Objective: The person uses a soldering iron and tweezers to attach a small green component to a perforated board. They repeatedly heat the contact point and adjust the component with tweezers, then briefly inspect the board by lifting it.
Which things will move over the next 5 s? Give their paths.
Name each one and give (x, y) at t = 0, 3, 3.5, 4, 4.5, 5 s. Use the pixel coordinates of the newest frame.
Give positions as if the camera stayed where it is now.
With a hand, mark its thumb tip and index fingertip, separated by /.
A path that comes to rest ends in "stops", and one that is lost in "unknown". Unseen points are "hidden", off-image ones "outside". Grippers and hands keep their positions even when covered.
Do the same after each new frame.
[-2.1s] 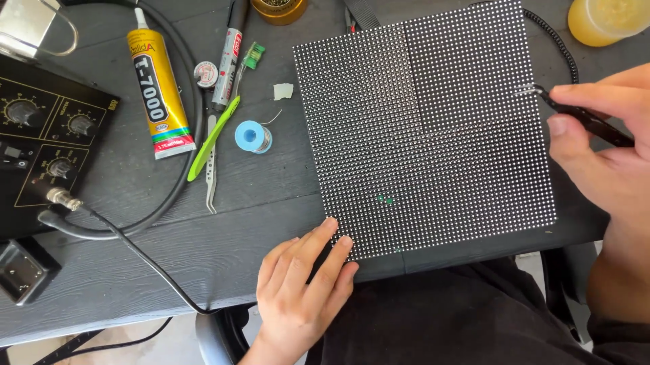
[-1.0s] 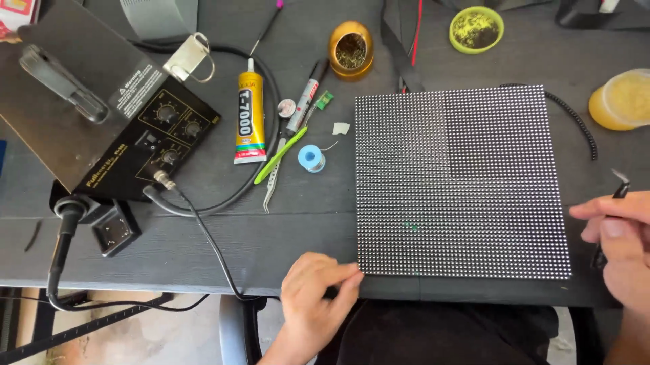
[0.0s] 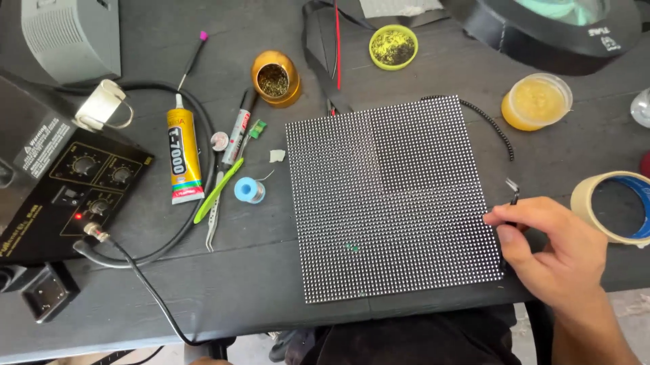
black tweezers: (508, 218) (487, 223) (481, 222) (464, 227) (463, 224) (455, 225)
right hand: (503, 221)/(500, 210) (463, 231)/(464, 219) (461, 226)/(459, 213) (487, 230)/(487, 214) (477, 228)/(477, 210) (515, 183)/(530, 168)

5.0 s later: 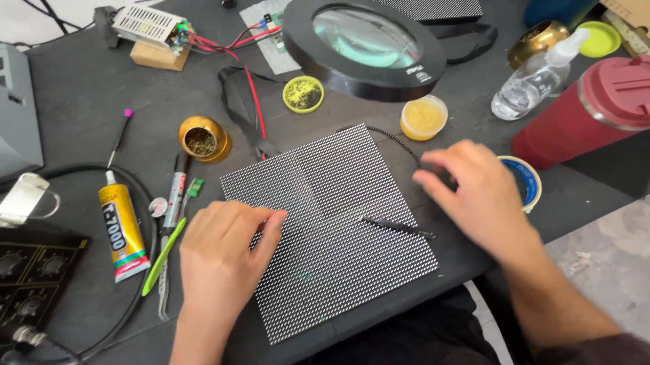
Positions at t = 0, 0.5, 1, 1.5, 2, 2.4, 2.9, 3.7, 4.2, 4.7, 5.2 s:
black strip of LED component tape: (396, 141) (396, 141) (349, 177) (355, 197) (346, 211) (343, 203) (340, 195) (351, 199) (354, 203) (354, 207) (349, 207)
left hand: (282, 211)/(270, 225) (250, 215)/(236, 230) (261, 229)/(257, 201) (286, 230)/(286, 210) (289, 212)/(287, 206) (304, 201)/(297, 196) (296, 178)/(293, 155) (305, 185)/(301, 176) (306, 183)/(302, 179) (308, 186)/(305, 186) (312, 194)/(308, 193)
right hand: (418, 178)/(426, 163) (429, 154)/(438, 162) (360, 182)/(361, 189) (349, 182)/(353, 183) (347, 194)/(346, 180) (332, 207)/(322, 195) (337, 182)/(330, 172) (334, 196)/(324, 185) (334, 198)/(325, 189) (332, 200)/(323, 190) (329, 197)/(322, 192)

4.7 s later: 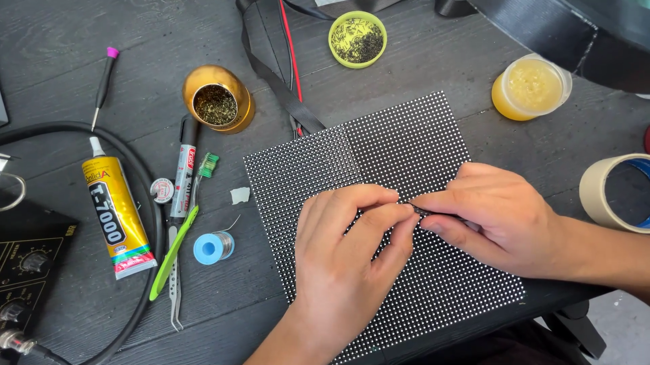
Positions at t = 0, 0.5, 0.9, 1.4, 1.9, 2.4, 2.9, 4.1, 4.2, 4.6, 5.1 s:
black strip of LED component tape: (432, 213) (424, 213) (423, 213) (423, 213) (420, 200) (415, 202) (421, 207) (524, 154) (526, 154) (526, 154) (513, 156)
left hand: (407, 210)/(406, 212) (411, 220)/(406, 220) (413, 220)/(410, 220) (413, 220)/(410, 220) (416, 217)/(415, 208) (405, 212)/(408, 193) (405, 212)/(415, 202) (398, 208)/(406, 193) (398, 208)/(406, 195) (399, 211)/(409, 199) (409, 216)/(413, 200)
right hand: (432, 225)/(414, 205) (429, 221)/(413, 208) (432, 221)/(413, 211) (429, 222)/(412, 212) (432, 214)/(415, 202) (426, 209)/(413, 202) (426, 211)/(412, 206) (418, 194)/(412, 191) (416, 195)/(409, 191) (419, 198)/(409, 191) (426, 205)/(417, 198)

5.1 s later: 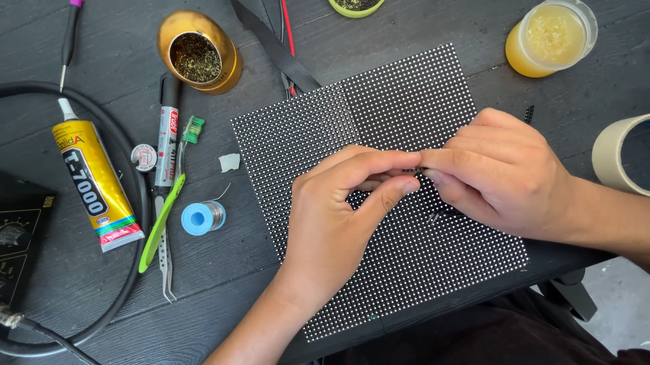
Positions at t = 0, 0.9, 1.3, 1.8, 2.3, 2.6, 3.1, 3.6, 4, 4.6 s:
black tweezers: (457, 210) (457, 210) (457, 210) (456, 202) (463, 193) (456, 180) (446, 162) (464, 163) (473, 181) (460, 202)
black strip of LED component tape: (529, 115) (477, 95) (518, 96) stops
left hand: (414, 179)/(420, 161) (432, 172)/(420, 191) (454, 185)/(438, 191) (461, 192)/(442, 199) (446, 192)/(440, 198) (428, 202)/(435, 193) (483, 225)/(489, 214) (461, 241)/(479, 225) (452, 255)/(474, 228) (459, 277)/(439, 272)
right hand: (433, 168)/(422, 161) (516, 77)/(523, 41) (532, 197)/(539, 147) (505, 237)/(528, 211) (509, 231)/(531, 210) (509, 216)/(528, 202) (558, 196)/(500, 181) (462, 216)/(442, 201) (455, 238)/(440, 232) (447, 252)/(436, 242)

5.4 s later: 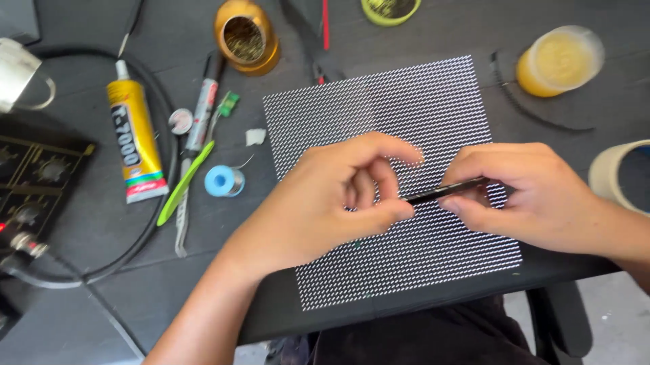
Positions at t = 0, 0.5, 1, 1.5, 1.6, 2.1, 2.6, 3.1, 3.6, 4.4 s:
black tweezers: (447, 191) (393, 103) (377, 140) (397, 173) (401, 177) (419, 188) (421, 190) (418, 189) (411, 195) (313, 261)
left hand: (409, 212)/(415, 175) (406, 141)/(410, 127) (416, 141)/(422, 113) (435, 173)/(440, 144) (426, 162)/(447, 143) (440, 172)/(455, 154) (444, 171)/(458, 153) (439, 168)/(456, 158) (431, 171)/(446, 162) (337, 248)/(337, 231)
right hand: (445, 208)/(446, 202) (469, 173)/(474, 167) (468, 167)/(484, 135) (472, 168)/(487, 111) (472, 168)/(488, 108) (473, 168)/(491, 110) (471, 173)/(491, 115) (474, 172)/(488, 122) (471, 182)/(481, 124) (422, 257)/(416, 204)

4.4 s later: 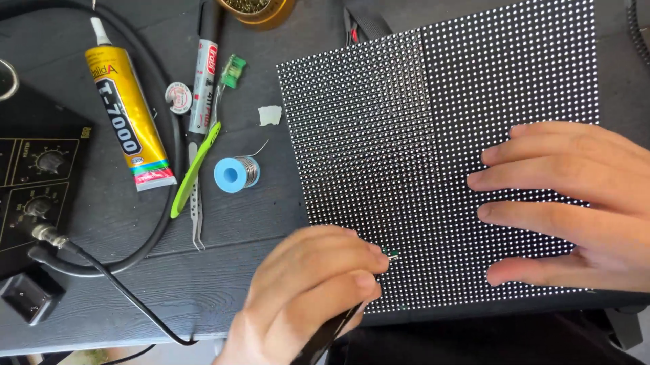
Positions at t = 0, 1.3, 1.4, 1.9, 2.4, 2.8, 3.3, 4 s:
black tweezers: (333, 326) (393, 350) (389, 354) (387, 360) (387, 363) (340, 327) (358, 315) (364, 318)
left hand: (368, 303)/(370, 282) (412, 318)/(407, 321) (411, 319)/(406, 322) (408, 323)/(405, 324) (412, 322)/(409, 319) (376, 297)/(368, 292) (382, 292)/(378, 280) (385, 299)/(382, 284)
right hand: (481, 284)/(482, 215) (449, 285)/(451, 266) (446, 285)/(449, 266) (447, 287)/(444, 269) (447, 286)/(443, 266) (476, 288)/(483, 264) outside/(494, 283) (484, 348)/(491, 277)

